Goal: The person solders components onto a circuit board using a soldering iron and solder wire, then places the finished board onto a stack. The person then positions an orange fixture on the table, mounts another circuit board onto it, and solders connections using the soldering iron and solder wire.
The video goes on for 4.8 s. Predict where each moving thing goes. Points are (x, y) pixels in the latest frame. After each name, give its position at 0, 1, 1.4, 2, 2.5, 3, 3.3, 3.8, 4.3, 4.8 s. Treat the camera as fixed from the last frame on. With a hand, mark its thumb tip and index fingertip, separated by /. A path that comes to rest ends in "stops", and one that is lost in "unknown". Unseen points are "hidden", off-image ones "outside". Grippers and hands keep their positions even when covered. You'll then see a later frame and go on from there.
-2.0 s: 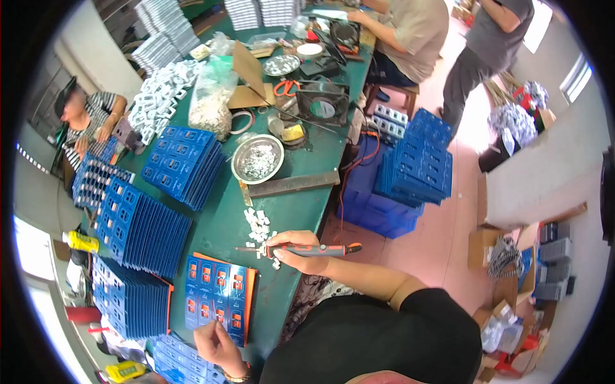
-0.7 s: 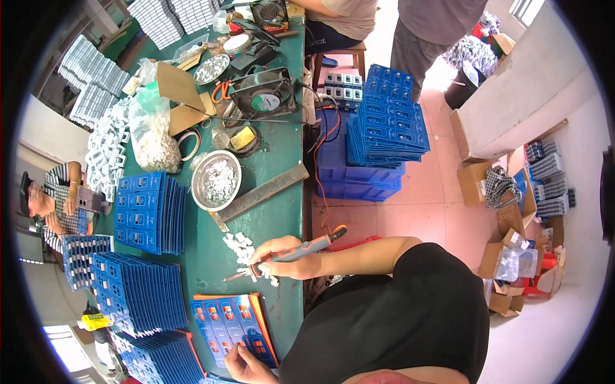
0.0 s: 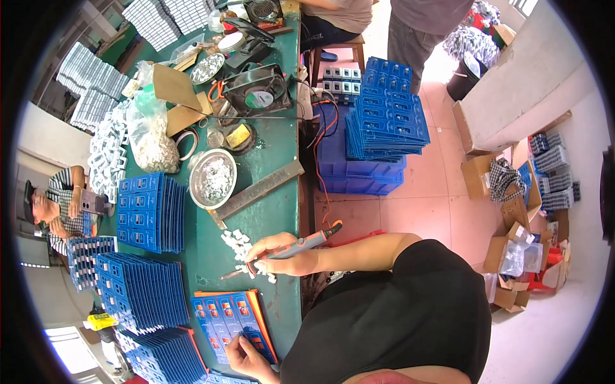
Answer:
gray and orange soldering iron: (286, 251) (285, 356) (304, 358) hidden hidden hidden hidden hidden hidden hidden
left hand: (239, 340)/(238, 338) (309, 356)/(311, 346) (318, 364)/(331, 345) (262, 367)/(273, 355) (252, 334)/(254, 329) (208, 298)/(221, 290) (207, 315)/(221, 304) (204, 322)/(215, 310) (203, 338)/(212, 330) (216, 358)/(223, 348)
right hand: (262, 269)/(248, 263) (262, 372)/(254, 368) (277, 369)/(264, 365) (399, 142)/(395, 140) (419, 66)/(407, 59) (408, 73)/(413, 75) (409, 72)/(413, 74) (419, 68)/(412, 62) (402, 51)/(395, 48) (445, 195)/(448, 142)

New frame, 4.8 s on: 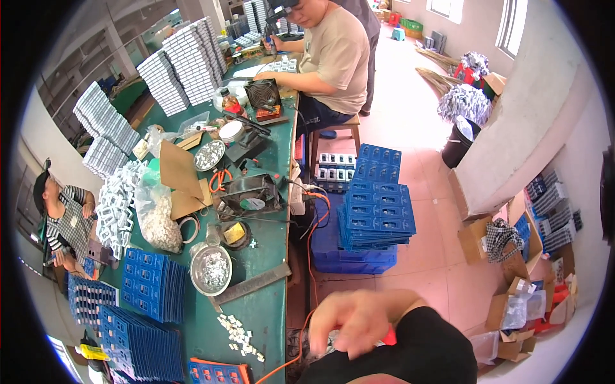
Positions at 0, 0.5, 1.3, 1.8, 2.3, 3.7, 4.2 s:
right hand: (352, 355)/(332, 349) outside outside/(208, 321) (329, 154)/(330, 157) (325, 185)/(330, 173) (296, 281)/(289, 267) outside

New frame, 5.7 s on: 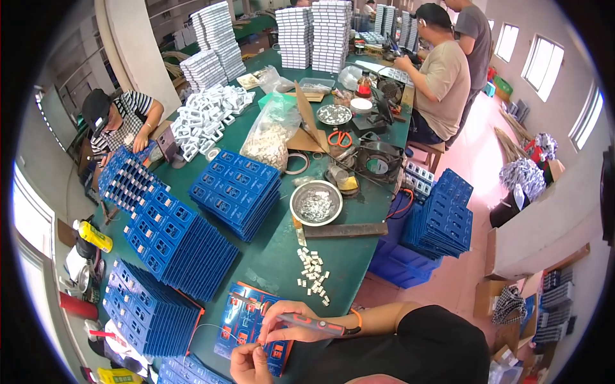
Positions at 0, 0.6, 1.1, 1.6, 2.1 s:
gray and orange soldering iron: (306, 324) (316, 302) (292, 340) (307, 348) (285, 367)
thin silver solder wire: (229, 333) hidden hidden hidden (258, 375)
left hand: (259, 347)/(259, 345) outside outside (271, 372)/(261, 360) (252, 380)/(250, 375)
right hand: (271, 340)/(265, 326) (288, 320)/(289, 304) (276, 356)/(267, 350) (280, 365)/(273, 362) (272, 371)/(267, 372)

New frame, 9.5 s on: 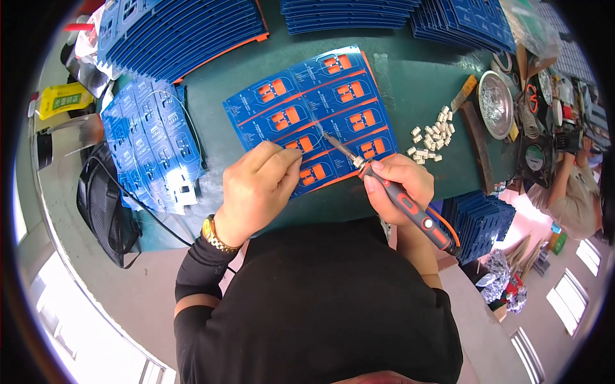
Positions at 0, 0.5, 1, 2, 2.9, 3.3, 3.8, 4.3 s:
gray and orange soldering iron: (394, 193) (400, 197) (406, 219) (408, 224) (470, 224) (533, 191) (553, 182) (546, 164)
blue circuit board panel: (312, 123) (312, 123) (312, 123) (312, 123) (312, 123) (312, 123) (320, 110) (308, 120)
thin silver solder wire: (307, 148) (322, 148) (331, 174) (341, 175) hidden hidden hidden hidden
left hand: (295, 161)/(298, 155) (310, 158)/(313, 155) (319, 181)/(318, 182) (327, 180)/(330, 180) (253, 108)/(252, 103) (307, 95)/(302, 74) (321, 93)/(308, 71) (271, 120)/(262, 136)
right hand: (370, 176)/(376, 166) (375, 180)/(382, 169) (388, 207)/(394, 197) (385, 210)/(394, 202) (465, 211)/(477, 207) (539, 162)/(542, 163) (562, 159)/(563, 160) (550, 144)/(553, 145)

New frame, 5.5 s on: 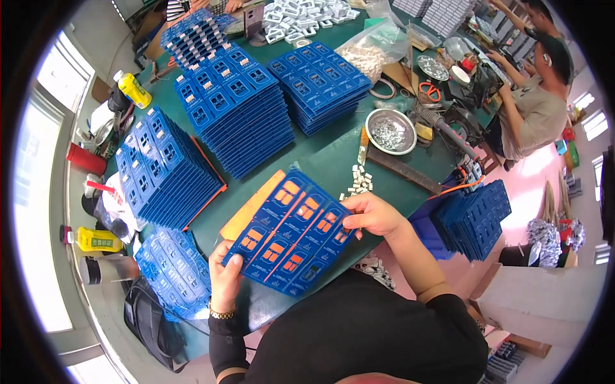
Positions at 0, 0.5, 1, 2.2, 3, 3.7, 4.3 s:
blue circuit board panel: (290, 233) (307, 223) (288, 167) (317, 67) (312, 82) stops
orange plastic fixture: (272, 221) (272, 221) (272, 221) (272, 221) (272, 221) (277, 254) (206, 78)
left hand: (237, 251)/(243, 252) (234, 243)/(258, 235) (306, 267)/(333, 270) (276, 268)/(281, 266) (261, 273)/(263, 272) (201, 295)/(198, 285) (158, 58)/(154, 64)
right hand: (343, 223)/(329, 221) (335, 216)/(316, 205) (346, 190)/(335, 189) (344, 50)/(345, 52) (338, 62)/(338, 54) (293, 242)/(274, 247) (195, 108)/(221, 59)

